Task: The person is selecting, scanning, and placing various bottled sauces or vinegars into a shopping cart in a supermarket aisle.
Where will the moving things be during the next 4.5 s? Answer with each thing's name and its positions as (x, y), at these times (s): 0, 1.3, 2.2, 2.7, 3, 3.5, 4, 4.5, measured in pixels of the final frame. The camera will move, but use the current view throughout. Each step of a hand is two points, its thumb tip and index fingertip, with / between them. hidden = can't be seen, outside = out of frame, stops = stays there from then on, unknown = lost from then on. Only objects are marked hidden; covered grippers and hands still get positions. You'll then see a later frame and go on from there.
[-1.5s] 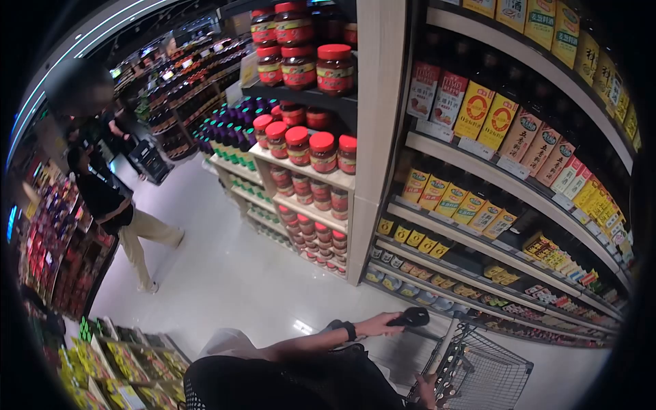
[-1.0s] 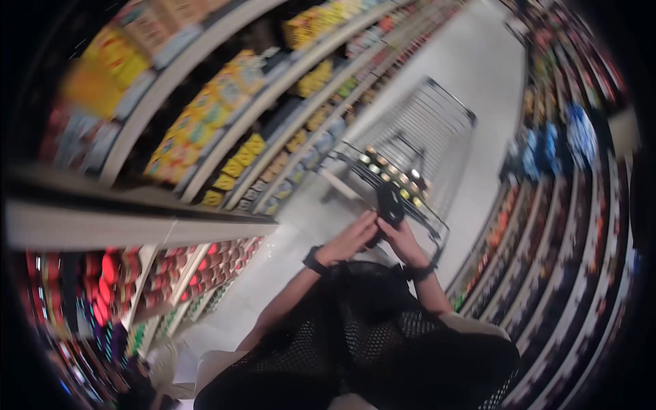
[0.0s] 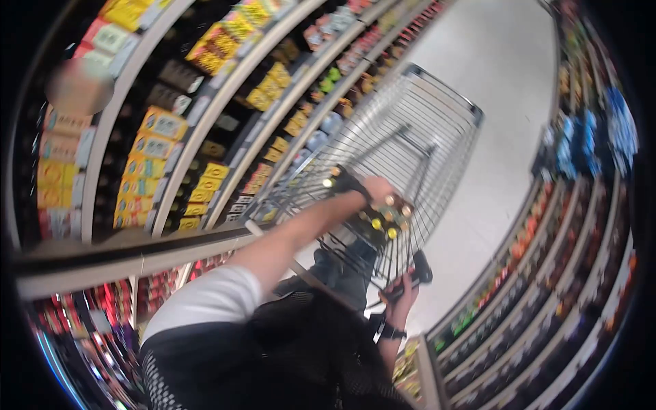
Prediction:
black handheld barcode scanner: (418, 272) (313, 239) (224, 206) (204, 219) (207, 227) (205, 230) (210, 266) (206, 249)
amber cooking wine bottle with white label: (386, 206) (186, 233) (161, 226) (165, 228) (163, 232) (162, 233) (154, 236) (154, 229)
left hand: (397, 214)/(397, 208) (181, 189)/(189, 192) (157, 211)/(163, 192) (156, 225)/(170, 202) (152, 231)/(165, 210) stops
right hand: (406, 289)/(408, 285) (291, 250)/(298, 236) (213, 245)/(224, 222) (202, 259)/(203, 232) (205, 267)/(208, 238) (203, 261)/(206, 243) (216, 288)/(209, 263) (206, 273)/(206, 257)

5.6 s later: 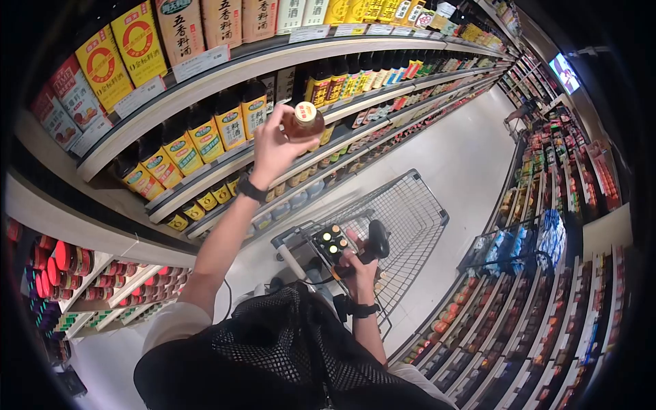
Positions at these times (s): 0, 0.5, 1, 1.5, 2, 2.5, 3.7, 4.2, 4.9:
black handheld barcode scanner: (376, 243) (375, 251) (373, 251) (371, 249) (371, 251) (371, 255) (411, 321) (402, 326) (395, 324)
amber cooking wine bottle with white label: (303, 123) (293, 106) (294, 100) (292, 92) (299, 88) (297, 94) stops
amber cooking wine bottle with white label: hidden hidden hidden hidden hidden hidden (405, 270) (385, 276) (387, 272)
left hand: (314, 133)/(292, 112) (307, 112)/(289, 98) (306, 108)/(285, 94) (299, 89)/(279, 95) (306, 86)/(287, 92) (288, 119)/(271, 96) (377, 258)/(379, 257) (370, 284)/(375, 272) (388, 269)/(386, 261)
right hand: (345, 254)/(358, 245) (347, 260)/(361, 251) (348, 258)/(361, 252) (347, 257)/(357, 251) (349, 260)/(359, 253) (350, 261)/(359, 257) (400, 321)/(395, 322) (392, 328)/(386, 326) (389, 319)/(389, 321)

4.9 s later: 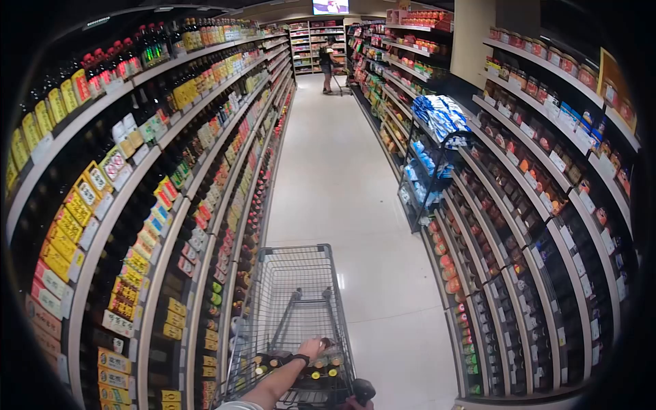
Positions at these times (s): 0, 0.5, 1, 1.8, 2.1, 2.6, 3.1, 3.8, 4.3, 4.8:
black handheld barcode scanner: (363, 392) (309, 396) outside outside outside stops
amber cooking wine bottle with white label: (325, 350) (226, 395) outside outside outside outside outside outside outside outside
left hand: (326, 344)/(319, 339) (219, 380)/(215, 381) (136, 399)/(152, 409) outside/(185, 394) stops
right hand: (352, 394)/(354, 395) (292, 402)/(293, 400) outside outside outside stops

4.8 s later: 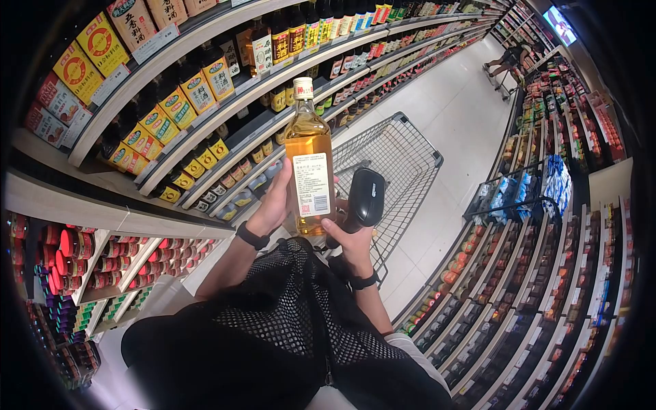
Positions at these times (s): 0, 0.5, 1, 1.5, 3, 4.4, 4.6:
black handheld barcode scanner: (366, 199) (364, 198) (333, 212) (317, 226) (327, 226) (360, 199) (363, 203)
amber cooking wine bottle with white label: (310, 166) (308, 166) (292, 163) (285, 161) (284, 163) (294, 154) (276, 103)
right hand: (324, 222)/(340, 196) (322, 223)/(339, 196) (313, 234)/(320, 226) (311, 255)/(311, 228) (313, 252)/(317, 221) (331, 209)/(346, 183) (340, 209)/(349, 192)

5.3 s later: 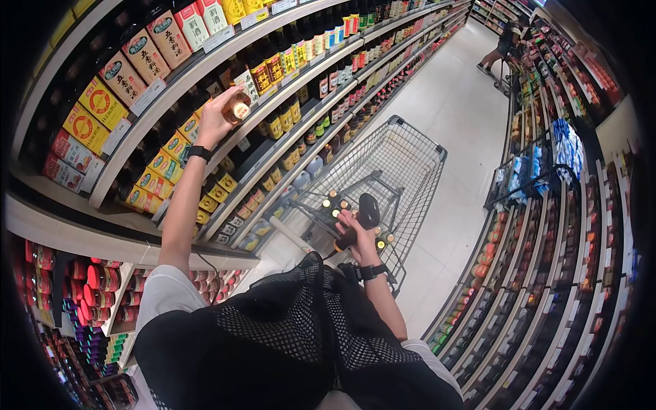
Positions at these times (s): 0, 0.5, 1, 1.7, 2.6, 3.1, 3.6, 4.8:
amber cooking wine bottle with white label: (237, 108) (233, 104) (229, 98) (231, 93) (227, 98) stops
left hand: (240, 117)/(243, 90) (236, 115)/(236, 89) (230, 107)/(223, 85) (232, 97)/(222, 76) (219, 89)/(213, 82) (216, 89)/(216, 77) (217, 88)/(216, 76) (285, 168)/(287, 163)

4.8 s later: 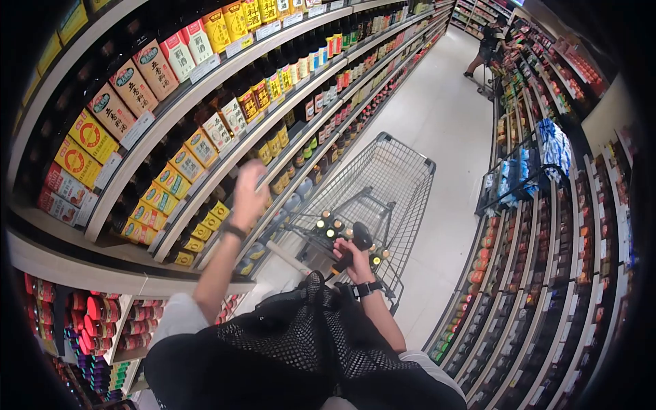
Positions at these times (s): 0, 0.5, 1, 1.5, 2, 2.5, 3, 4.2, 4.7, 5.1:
black handheld barcode scanner: (360, 240) (347, 248) (370, 281) (417, 335) (446, 333) (443, 276) (447, 227) (447, 187) (460, 160) hidden
wire shopping cart: (361, 210) (357, 210) (370, 215) (384, 232) (386, 238) (374, 232) (369, 233) (351, 226) (361, 213) (374, 197)
left hand: (275, 201)/(277, 195) (310, 267)/(303, 270) (309, 268)/(301, 270) (355, 298)/(348, 294) (341, 315)/(333, 309) (334, 318)/(331, 319) (332, 303)/(329, 304) (385, 279)/(369, 289) (408, 192)/(402, 188) (410, 166)/(397, 174)
right hand: (344, 244)/(346, 243) (338, 250)/(338, 258) (353, 285)/(353, 289) (410, 341)/(412, 344) (433, 343)/(439, 333) (443, 282)/(445, 273) (446, 236)/(446, 235) (455, 190)/(448, 186) (468, 162)/(463, 159) (471, 155)/(471, 156)

